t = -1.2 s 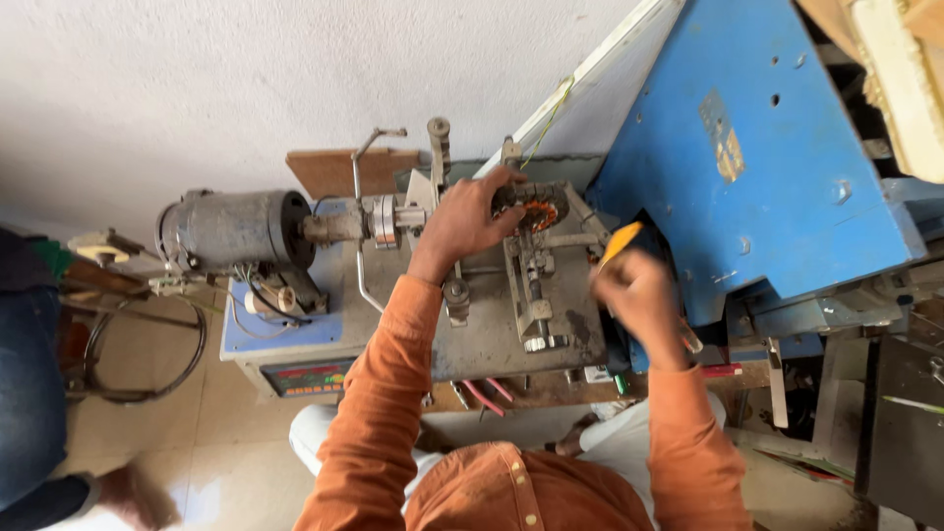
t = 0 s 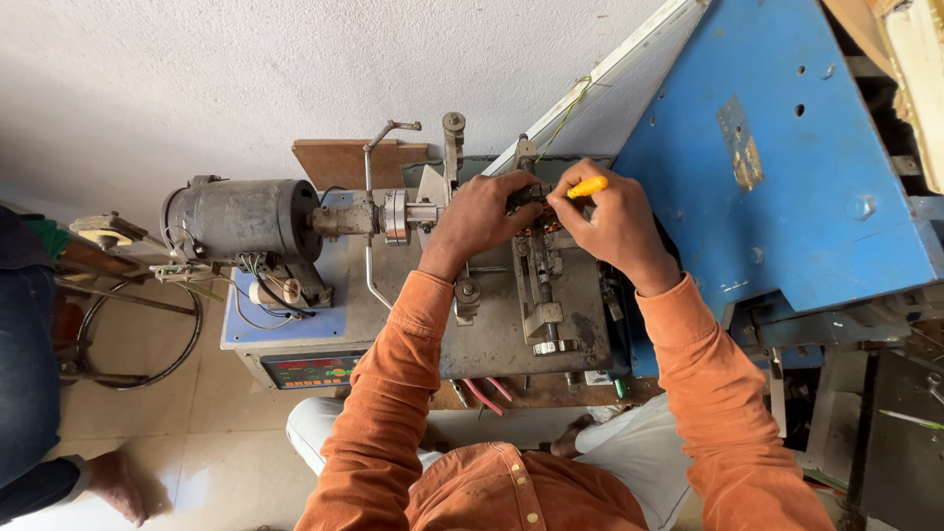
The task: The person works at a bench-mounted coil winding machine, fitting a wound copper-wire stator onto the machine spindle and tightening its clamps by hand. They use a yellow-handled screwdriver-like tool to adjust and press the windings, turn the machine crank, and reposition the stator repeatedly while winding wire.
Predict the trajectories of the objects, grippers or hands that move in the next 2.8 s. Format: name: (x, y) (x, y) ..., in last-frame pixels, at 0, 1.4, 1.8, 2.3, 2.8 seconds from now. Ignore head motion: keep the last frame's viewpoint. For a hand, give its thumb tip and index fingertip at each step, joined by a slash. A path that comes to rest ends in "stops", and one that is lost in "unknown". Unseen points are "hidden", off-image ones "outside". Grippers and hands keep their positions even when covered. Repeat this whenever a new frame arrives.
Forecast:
yellow-handled screwdriver-like tool: (584, 187) (598, 216) (591, 212) (591, 254) (659, 225)
left hand: (537, 208)/(536, 184) (519, 215)/(517, 187) (522, 217)/(522, 187) (533, 219)/(539, 188) (524, 205)/(520, 149)
right hand: (550, 197)/(564, 191) (560, 208)/(573, 206) (557, 205)/(570, 204) (558, 230)/(575, 229) (616, 229)/(626, 228)

